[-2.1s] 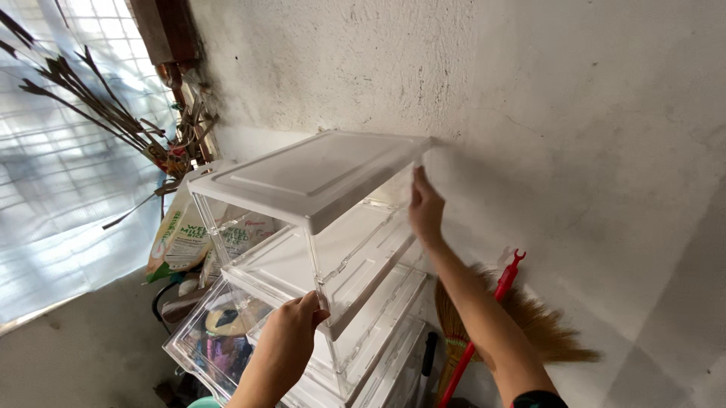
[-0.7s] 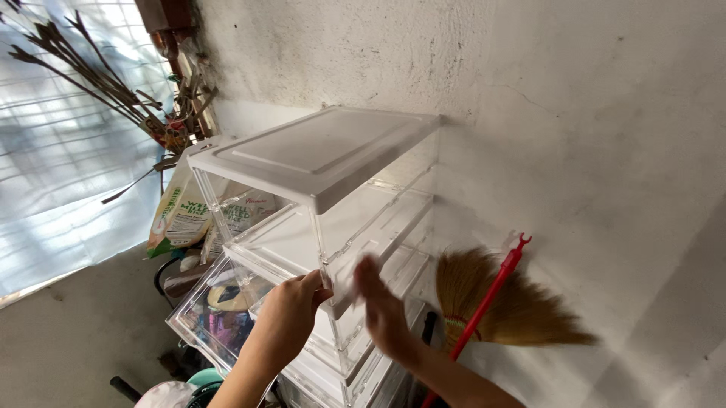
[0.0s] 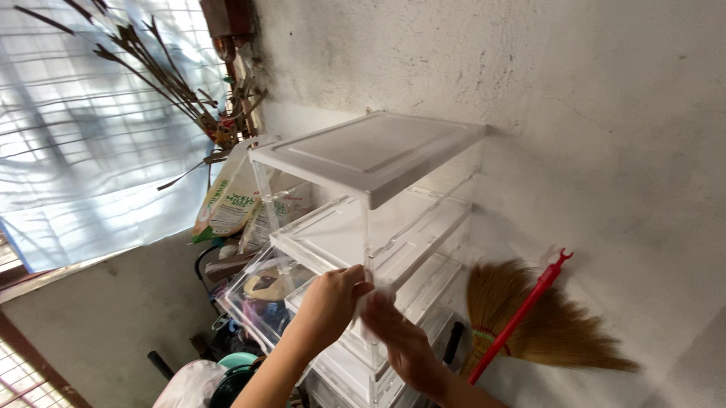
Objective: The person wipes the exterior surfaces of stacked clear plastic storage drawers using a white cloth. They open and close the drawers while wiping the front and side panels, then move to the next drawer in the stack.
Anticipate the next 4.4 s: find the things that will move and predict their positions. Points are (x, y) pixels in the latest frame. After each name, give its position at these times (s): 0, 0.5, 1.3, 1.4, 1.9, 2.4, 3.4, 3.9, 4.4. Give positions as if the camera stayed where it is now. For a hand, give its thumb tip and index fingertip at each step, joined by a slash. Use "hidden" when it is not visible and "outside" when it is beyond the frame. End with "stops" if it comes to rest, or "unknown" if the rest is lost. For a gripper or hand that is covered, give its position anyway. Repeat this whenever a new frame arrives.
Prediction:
white cloth: (370, 304) (325, 309) (293, 338) (312, 314) (261, 343) (250, 323) (245, 335) (259, 253) (261, 273)
clear plastic drawer door: (270, 300) (275, 313) (280, 308) (279, 310) (266, 307) (275, 312) (263, 315) (247, 311) (247, 311)
left hand: (369, 286)/(360, 285) (264, 326)/(218, 315) (289, 357)/(298, 328) (288, 357)/(294, 326) (282, 362)/(276, 314) (285, 358)/(294, 337) (286, 362)/(296, 349) stops
right hand: (382, 325)/(366, 312) (343, 321)/(320, 313) (314, 353)/(298, 343) (321, 331)/(309, 317) (294, 355)/(253, 346) (267, 342)/(247, 319) (268, 343)/(244, 327) (271, 264)/(261, 255) (279, 292)/(258, 277)

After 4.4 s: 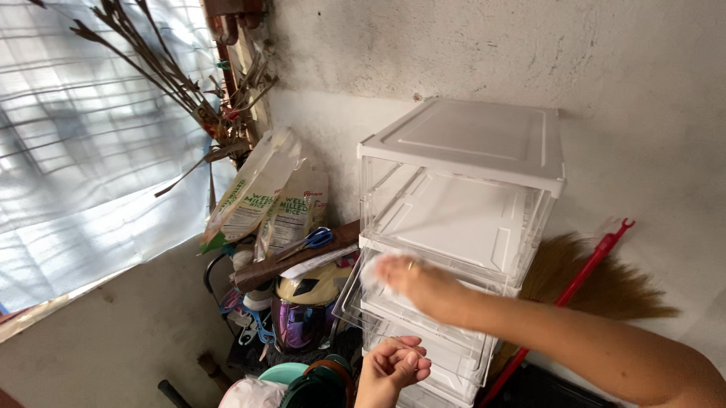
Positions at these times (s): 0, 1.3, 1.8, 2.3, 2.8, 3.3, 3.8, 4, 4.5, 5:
white cloth: (375, 272) (372, 235) (369, 236) (420, 238) (378, 176) (385, 137) (346, 161) (355, 159) (353, 225) (361, 208)
left hand: (413, 354)/(416, 345) (366, 206)/(363, 199) (368, 205)/(365, 199) (366, 205)/(363, 200) (364, 206)/(363, 202) (366, 208)/(362, 201) (366, 208)/(362, 203) (364, 211)/(362, 204) (346, 228)/(360, 218) (360, 216)/(363, 210)
right hand: (402, 288)/(374, 276) (368, 244)/(380, 238) (365, 242)/(376, 235) (410, 237)/(411, 236) (373, 180)/(375, 188) (399, 163)/(389, 137) (359, 156)/(361, 160) (363, 166)/(361, 162) (361, 232)/(356, 227) (450, 250)/(447, 239)

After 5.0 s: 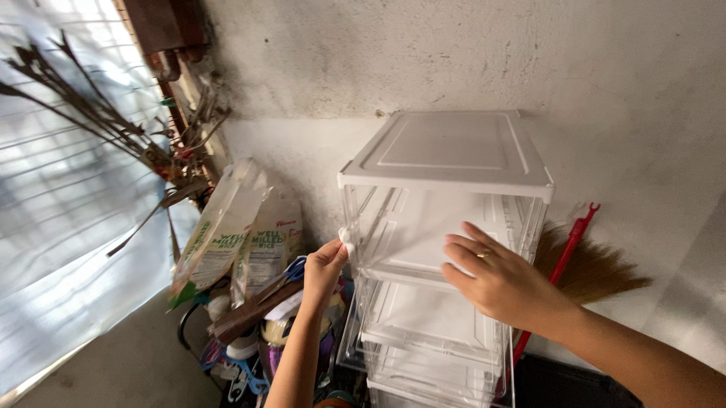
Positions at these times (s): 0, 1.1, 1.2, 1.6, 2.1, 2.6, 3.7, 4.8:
white cloth: (346, 238) (348, 256) (345, 257) (341, 263) (338, 277) (407, 338) (395, 336) hidden
clear plastic drawer door: (427, 338) (441, 311) (438, 276) (441, 239) stops
left hand: (347, 247)/(348, 240) (348, 269)/(345, 261) (345, 271)/(339, 263) (344, 277)/(326, 260) (337, 289)/(327, 278) (404, 354)/(400, 356) (372, 319)/(357, 317) (374, 320)/(356, 324)
right hand: (451, 274)/(446, 263) (495, 343)/(514, 344) (493, 294)/(504, 290) (480, 203)/(497, 191) (482, 241)/(462, 236) (415, 351)/(412, 346) (398, 344)/(399, 324) (427, 233)/(422, 222)

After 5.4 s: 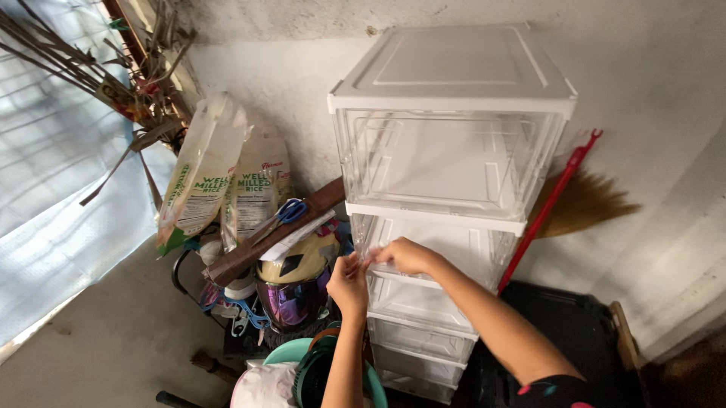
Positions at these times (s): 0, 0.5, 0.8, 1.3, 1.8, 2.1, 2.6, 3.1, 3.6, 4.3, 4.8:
white cloth: (374, 261) (399, 248) (434, 256) (460, 274) (421, 267) (459, 260) (414, 261) (399, 271) (378, 261) (365, 259) (397, 266)
clear plastic drawer door: (431, 270) (426, 269) (426, 268) (426, 259) stops
left hand: (366, 260)/(355, 262) (362, 260)/(352, 258) (364, 260)/(354, 257) (371, 247)/(353, 256) (374, 237)/(353, 255) (376, 241)/(357, 246) (373, 237)/(354, 255) (371, 235)/(353, 251) (368, 235)/(352, 250) (363, 253)/(353, 253) outside
right hand: (400, 263)/(373, 262) (410, 259)/(388, 252) (441, 260)/(436, 257) (479, 290)/(457, 273) (434, 280)/(411, 266) (477, 275)/(456, 256) (431, 269)/(415, 257) (416, 273)/(397, 266) (388, 264)/(373, 263) (370, 272)/(365, 274) (413, 273)/(396, 269)

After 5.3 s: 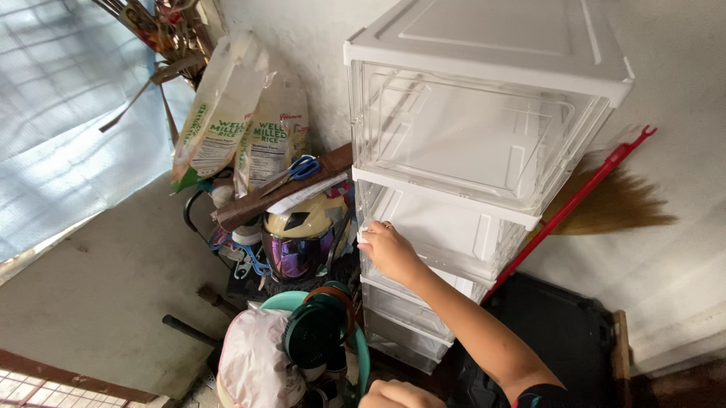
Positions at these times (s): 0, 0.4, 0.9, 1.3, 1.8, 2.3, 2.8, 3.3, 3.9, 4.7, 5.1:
white cloth: (363, 236) (416, 253) (414, 250) (447, 262) (419, 247) (466, 268) (472, 289) (467, 289) (460, 293) (421, 249) (415, 241)
left hand: outside (446, 398)/(451, 401) (401, 257)/(406, 244) (382, 254)/(392, 230) (380, 261)/(391, 220) (401, 259)/(392, 229) (439, 265)/(433, 241) (438, 260)/(434, 254) (377, 244)/(378, 235) (375, 242)/(378, 240) (408, 250)/(414, 234)
right hand: (364, 248)/(364, 240) (425, 260)/(421, 259) (424, 268)/(412, 256) (469, 277)/(450, 264) (432, 270)/(415, 249) (489, 280)/(472, 266) (470, 284)/(482, 255) (482, 282)/(481, 269) (484, 288)/(478, 261) (431, 234)/(437, 211) (428, 246)/(426, 244)

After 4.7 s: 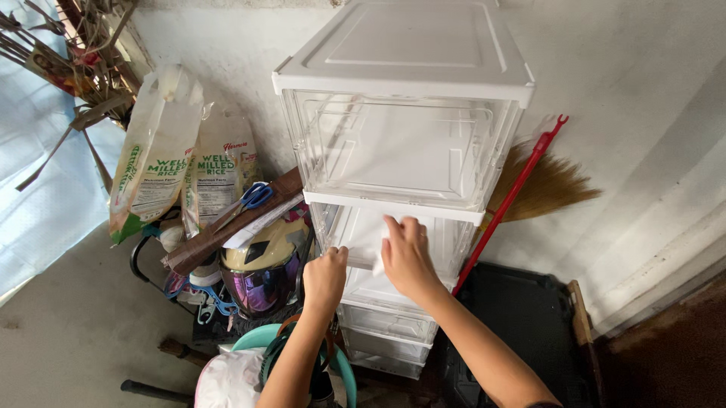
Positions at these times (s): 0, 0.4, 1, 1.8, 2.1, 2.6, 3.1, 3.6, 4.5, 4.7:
white cloth: (380, 261) (373, 254) (362, 224) (384, 227) (421, 263) (438, 255) (481, 289) (474, 221) (459, 248) (454, 271)
left hand: (335, 261)/(338, 258) (368, 264)/(371, 247) (379, 236)/(369, 220) (399, 232)/(394, 224) (422, 253)/(424, 271) (433, 266)/(448, 250) (482, 297)/(473, 285) (451, 276)/(419, 240) (456, 282)/(428, 238) (449, 278)/(436, 243)
right hand: (387, 245)/(389, 222) (387, 257)/(385, 255) (450, 286)/(447, 287) (499, 280)/(495, 278) (495, 281)/(491, 280) (495, 283)/(491, 283) (483, 307)/(486, 290) (465, 227)/(485, 210) (456, 240)/(459, 239) (460, 274)/(459, 265)

